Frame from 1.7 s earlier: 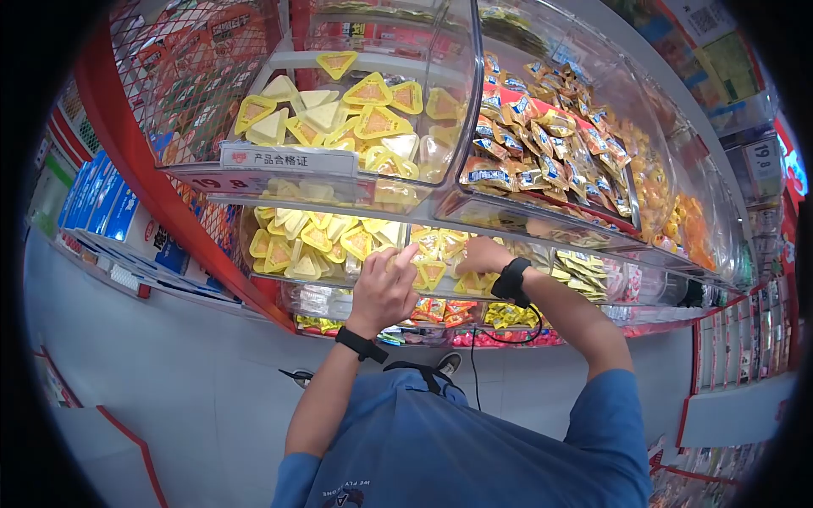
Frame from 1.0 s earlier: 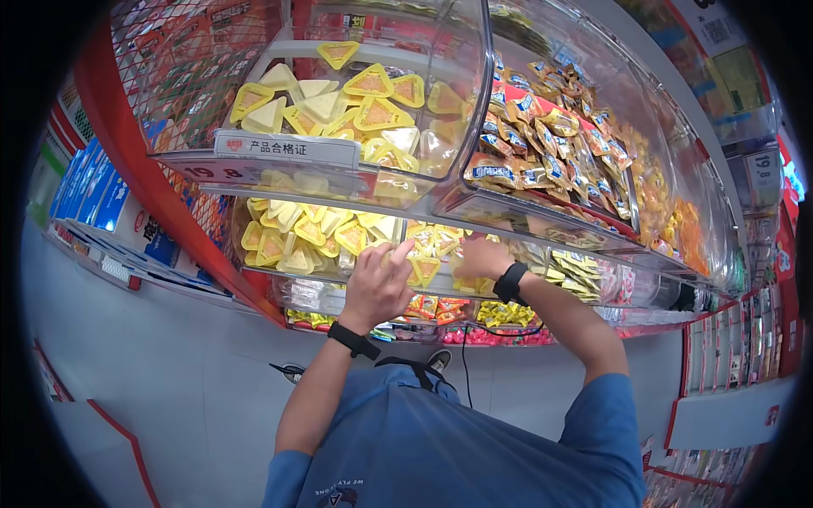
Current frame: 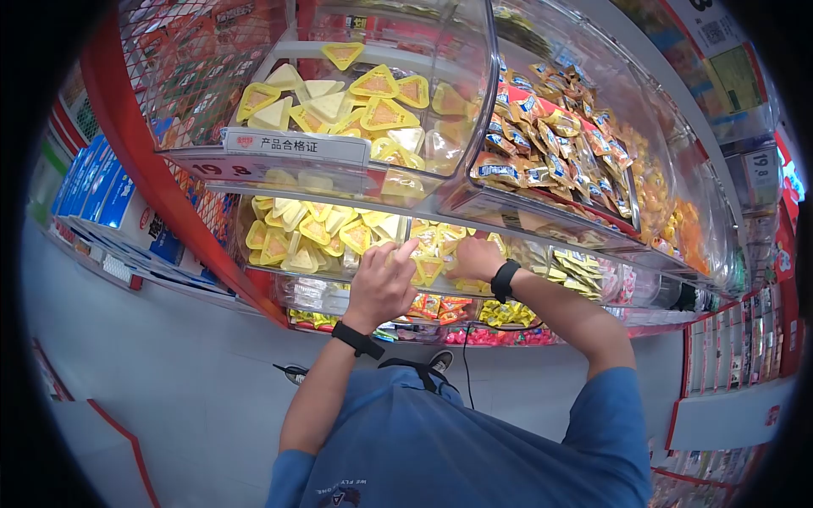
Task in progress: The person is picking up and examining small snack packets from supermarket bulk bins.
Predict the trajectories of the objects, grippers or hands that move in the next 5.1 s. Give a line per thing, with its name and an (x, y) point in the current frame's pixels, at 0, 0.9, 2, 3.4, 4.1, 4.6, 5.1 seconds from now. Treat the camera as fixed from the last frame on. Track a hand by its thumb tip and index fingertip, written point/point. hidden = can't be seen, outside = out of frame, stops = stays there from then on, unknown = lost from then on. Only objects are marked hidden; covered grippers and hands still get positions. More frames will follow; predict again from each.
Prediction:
right hand: (451, 278)/(464, 260) (466, 280)/(468, 263) (451, 259)/(468, 251) (458, 262)/(463, 264) (484, 270)/(483, 255) (486, 276)/(488, 272) (473, 267)/(473, 263)

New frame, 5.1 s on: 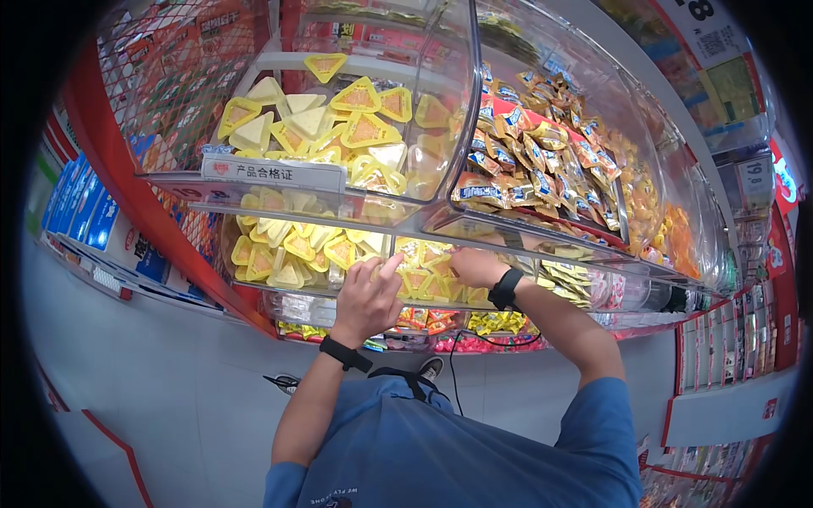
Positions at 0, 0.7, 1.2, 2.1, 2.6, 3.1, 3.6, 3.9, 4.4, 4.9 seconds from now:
right hand: (460, 278)/(460, 274) (456, 275)/(457, 273) (466, 245)/(465, 245) (453, 262)/(458, 256) (482, 289)/(481, 283) (481, 247)/(478, 241) (474, 255)/(471, 250) (483, 257)/(480, 252) (494, 280)/(486, 272) (482, 286)/(479, 265)

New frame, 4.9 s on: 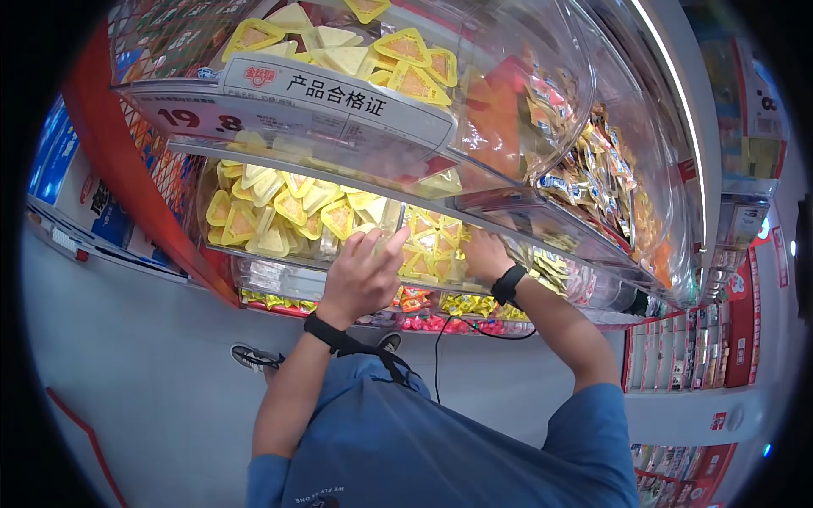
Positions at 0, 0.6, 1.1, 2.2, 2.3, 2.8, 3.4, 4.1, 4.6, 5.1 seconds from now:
right hand: (468, 269)/(468, 247) (474, 247)/(478, 236) (466, 257)/(474, 256) (476, 287)/(472, 281) (477, 285)/(473, 280) (478, 265)/(465, 255) (461, 284)/(467, 278) (459, 283)/(460, 270) (459, 292)/(465, 285) (477, 299)/(475, 281)

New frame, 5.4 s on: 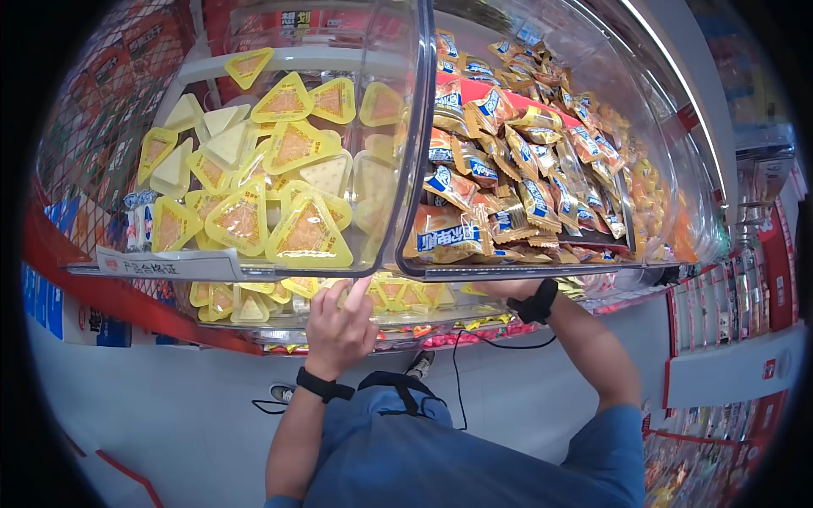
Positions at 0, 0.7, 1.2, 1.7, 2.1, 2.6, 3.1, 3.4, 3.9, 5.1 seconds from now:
right hand: (469, 279)/(454, 264) (471, 300)/(461, 302) (462, 296)/(456, 290) (467, 296)/(446, 279) (464, 297)/(452, 284) (464, 305)/(462, 298) (456, 307)/(464, 292) (466, 304)/(463, 301) (461, 305)/(463, 301) (456, 306)/(451, 302)

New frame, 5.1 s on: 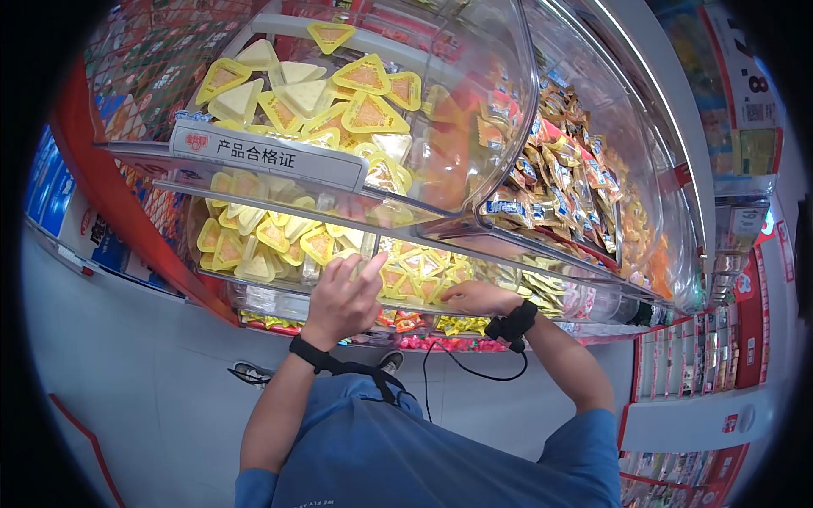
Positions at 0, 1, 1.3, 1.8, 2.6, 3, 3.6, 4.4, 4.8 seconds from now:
right hand: (450, 303)/(443, 300) (454, 296)/(458, 284) (452, 297)/(454, 290) (450, 294)/(454, 280) (451, 283)/(449, 268) (425, 295)/(412, 290) (418, 297)/(413, 293) (449, 303)/(443, 296) (462, 302)/(457, 294)

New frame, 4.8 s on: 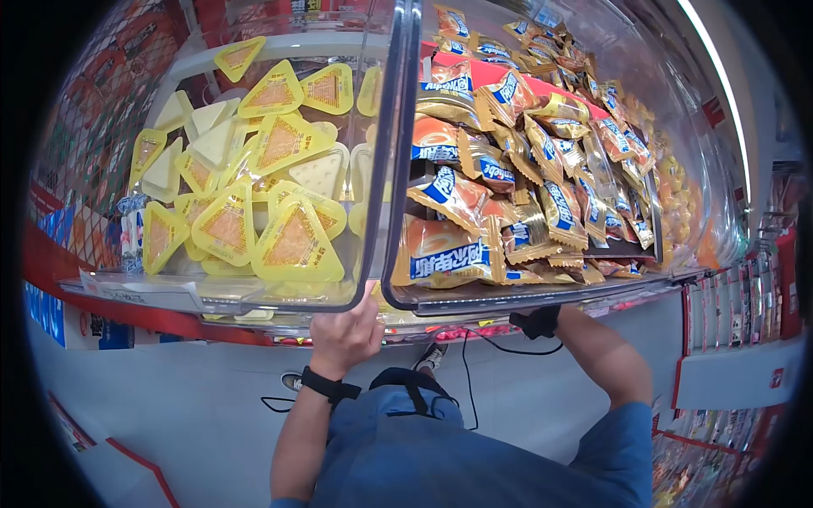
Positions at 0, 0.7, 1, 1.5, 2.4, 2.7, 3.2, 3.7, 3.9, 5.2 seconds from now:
left hand: (372, 318)/(372, 297) (373, 317)/(368, 303) (369, 319)/(369, 302) (371, 317)/(370, 306) (368, 319)/(366, 308) (369, 319)/(366, 308) (368, 325)/(378, 304) (308, 288)/(290, 272) (304, 285)/(289, 277) (332, 310)/(313, 296)
right hand: (477, 309)/(472, 298) (477, 321)/(473, 304) (488, 270)/(481, 260) (478, 300)/(469, 296) (479, 301)/(484, 290) (478, 299)/(483, 288) (453, 308)/(448, 294) (415, 318)/(407, 306) (417, 321)/(411, 310) (399, 288)/(399, 287)

